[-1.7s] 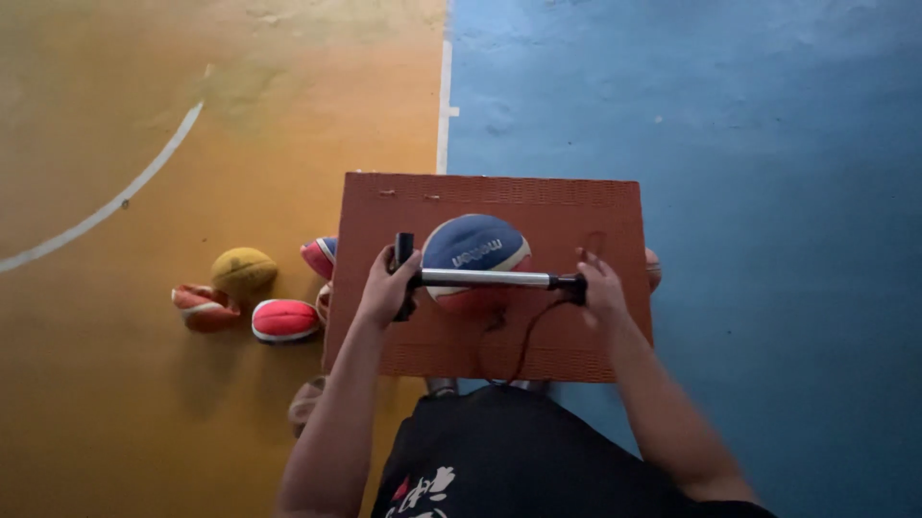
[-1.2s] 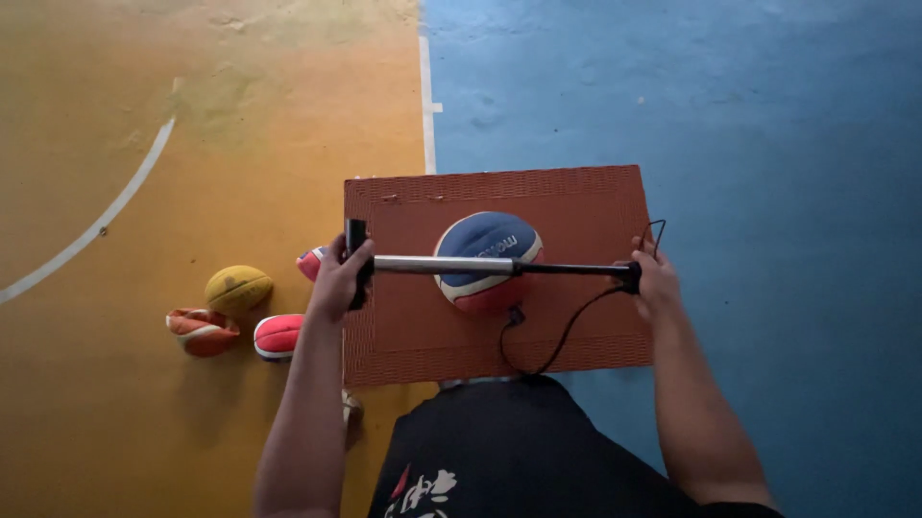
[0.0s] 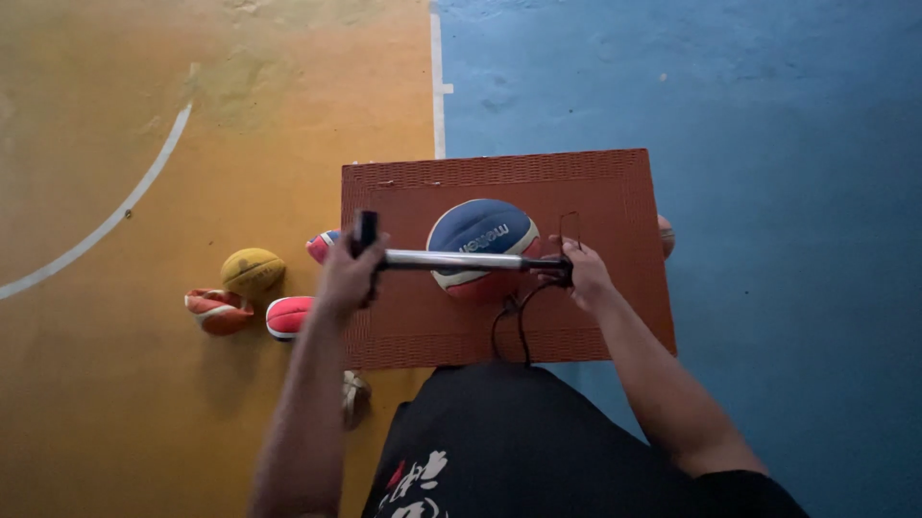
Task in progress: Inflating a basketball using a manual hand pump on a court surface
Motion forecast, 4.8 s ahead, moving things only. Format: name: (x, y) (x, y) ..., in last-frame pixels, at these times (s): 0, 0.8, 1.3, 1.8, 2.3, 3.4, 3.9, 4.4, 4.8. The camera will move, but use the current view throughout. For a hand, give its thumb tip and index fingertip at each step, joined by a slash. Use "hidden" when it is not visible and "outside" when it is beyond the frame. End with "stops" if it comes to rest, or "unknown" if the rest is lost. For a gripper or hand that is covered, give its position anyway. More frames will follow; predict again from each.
silver and black hand pump: (461, 260) (469, 258) (470, 258) (451, 253) (490, 262) (468, 265) (480, 265) (480, 257) (507, 267)
left hand: (385, 236)/(374, 249) (409, 236)/(391, 246) (402, 236)/(386, 244) (356, 225)/(342, 241) (437, 241)/(422, 252) (398, 242)/(388, 260) (422, 241)/(415, 258) (392, 230)/(382, 247) (443, 238)/(433, 255)
right hand: (568, 243)/(554, 236) (567, 235)/(550, 236) (572, 237)/(558, 236) (574, 240)/(566, 237) (560, 239)/(550, 241) (564, 237)/(553, 237) (551, 235)/(539, 238) (612, 239)/(599, 237) (595, 243)/(581, 247)

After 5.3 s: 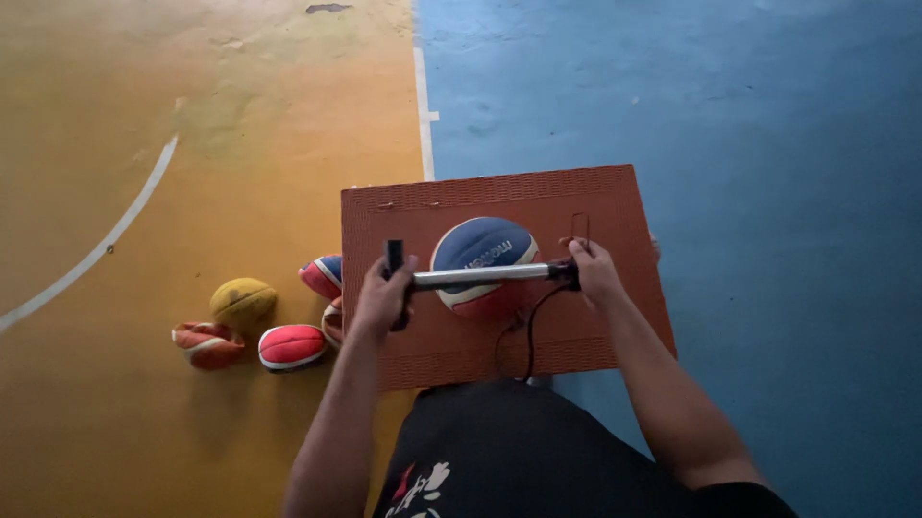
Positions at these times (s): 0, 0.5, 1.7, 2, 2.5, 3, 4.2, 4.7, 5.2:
silver and black hand pump: (484, 273) (457, 265) (428, 265) (450, 270) (483, 274) (461, 274) (495, 269) (501, 275) (505, 269)
left hand: (412, 259)/(402, 274) (340, 255)/(336, 273) (319, 238)/(310, 253) (367, 241)/(357, 257) (439, 247)/(428, 253) (396, 256)/(383, 254) (422, 265)/(419, 282) (396, 285)/(393, 301) (422, 270)/(417, 285)
right hand: (571, 238)/(567, 241) (611, 267)/(609, 232) (569, 249)/(558, 246) (564, 253)/(551, 251) (550, 249)/(534, 258) (554, 258)/(543, 257) (574, 227)/(569, 223) (653, 204)/(644, 193) (602, 220)/(587, 215)

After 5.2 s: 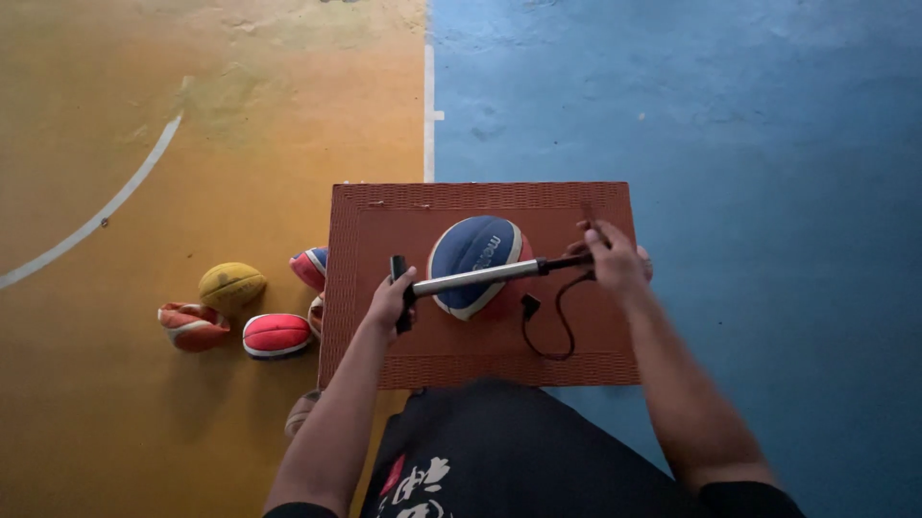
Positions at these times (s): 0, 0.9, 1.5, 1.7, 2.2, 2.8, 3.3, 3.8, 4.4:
silver and black hand pump: (494, 273) (596, 233) (600, 245) (608, 226) (597, 224) (588, 218) (565, 253) (534, 281) (540, 270)
blue, red and white basketball: (481, 268) (489, 263) (486, 267) (485, 285) (474, 274) (463, 269) (472, 281) (482, 279) (480, 286)
left hand: (412, 269)/(406, 284) (517, 306)/(484, 241) (467, 273)/(435, 234) (465, 274)/(450, 266) (484, 326)/(431, 263) (439, 263)/(414, 229) (439, 277)/(428, 235) (445, 274)/(440, 246) (442, 308)/(439, 282)
right hand: (593, 230)/(579, 224) (653, 252)/(656, 264) (665, 269)/(667, 278) (673, 260)/(671, 266) (651, 257)/(645, 254) (644, 255)/(638, 267) (630, 266)/(629, 267) (600, 268)/(609, 255) (596, 273)/(600, 261)

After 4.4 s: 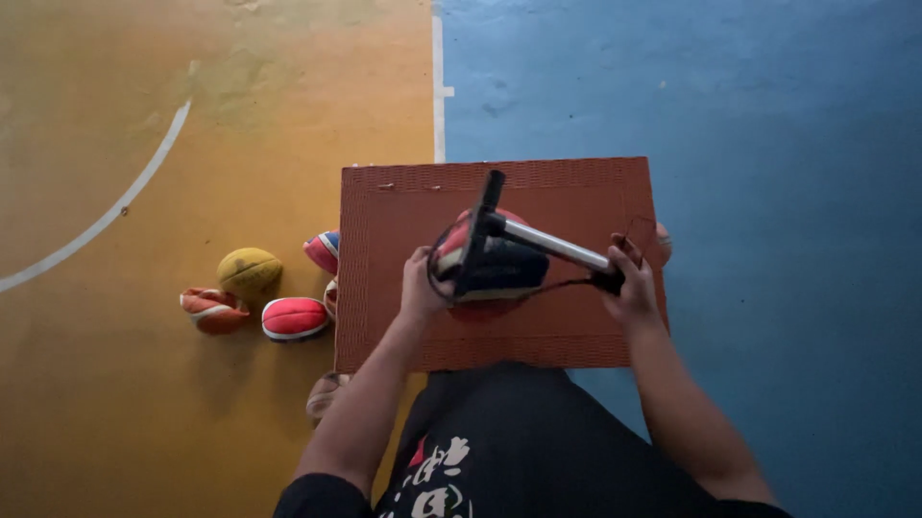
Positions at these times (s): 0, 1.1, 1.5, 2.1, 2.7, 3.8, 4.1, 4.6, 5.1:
silver and black hand pump: (552, 245) (531, 261) (546, 261) (528, 248) (536, 243) (493, 253) (476, 250) (449, 248) (479, 249)
left hand: (451, 285)/(448, 258) (464, 232)/(453, 238) (450, 226)/(449, 231) (427, 217)/(440, 227) (419, 222)/(421, 233) (425, 226)/(420, 241) (407, 227)/(405, 244) (328, 218)/(332, 237) (403, 225)/(393, 241)
right hand: (611, 247)/(614, 235) (603, 240)/(602, 234) (635, 229)/(633, 228) (620, 231)/(622, 219) (701, 219)/(700, 206) (555, 234)/(557, 231) (551, 234)/(551, 230) (592, 235)/(584, 227) (581, 225)/(572, 228)

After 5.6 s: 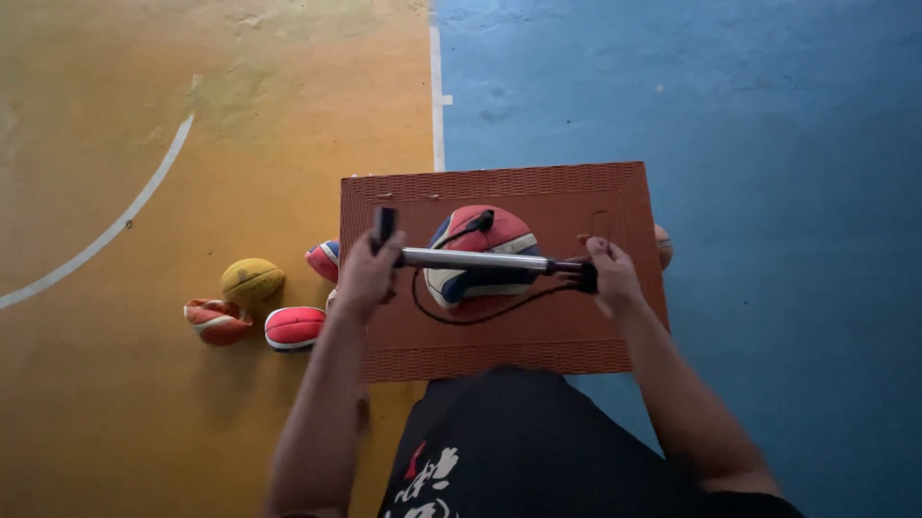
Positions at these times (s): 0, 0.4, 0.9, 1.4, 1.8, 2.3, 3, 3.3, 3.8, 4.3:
silver and black hand pump: (483, 262) (450, 254) (491, 263) (474, 261) (440, 256) (482, 263) (487, 266) (455, 261) (463, 260) (508, 263)
left hand: (401, 235)/(394, 252) (341, 223)/(336, 240) (424, 240)/(414, 252) (381, 234)/(375, 250) (314, 224)/(312, 239) (404, 237)/(386, 242) (432, 246)/(410, 253) (348, 228)/(336, 240) (372, 229)/(358, 244) (456, 246)/(434, 245)

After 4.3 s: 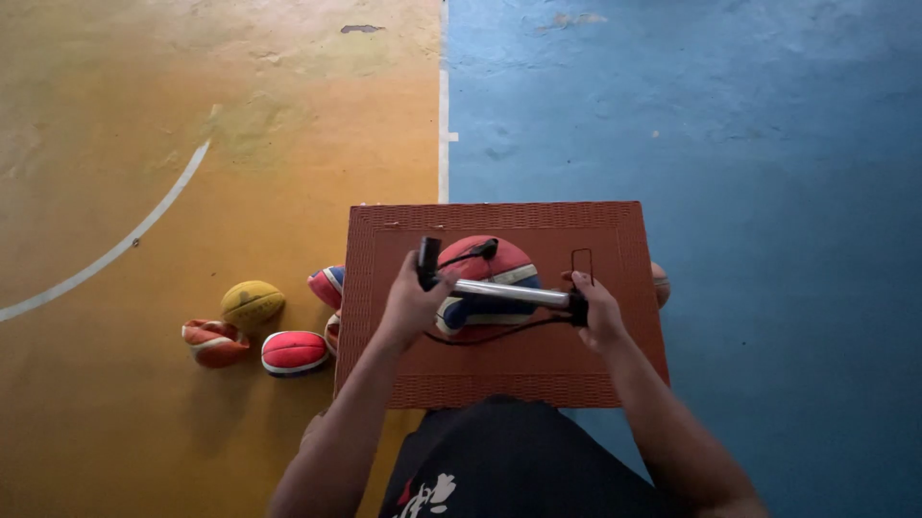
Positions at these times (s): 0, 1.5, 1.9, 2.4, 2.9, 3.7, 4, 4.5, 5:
silver and black hand pump: (507, 291) (493, 287) (500, 290) (448, 285) (470, 285) (485, 288) (456, 282) (457, 279) (488, 290)
left hand: (457, 273)/(435, 271) (428, 260)/(411, 266) (450, 275)/(434, 279) (333, 247)/(327, 263) (381, 256)/(370, 270) (418, 259)/(408, 269) (363, 244)/(354, 254) (345, 246)/(336, 257) (417, 266)/(402, 272)
right hand: (576, 268)/(564, 273) (590, 260)/(569, 268) (571, 266)/(560, 270) (597, 272)/(594, 276) (587, 269)/(577, 268) (567, 272)/(560, 277) (586, 274)/(581, 280) (616, 270)/(606, 263) (587, 270)/(580, 265)

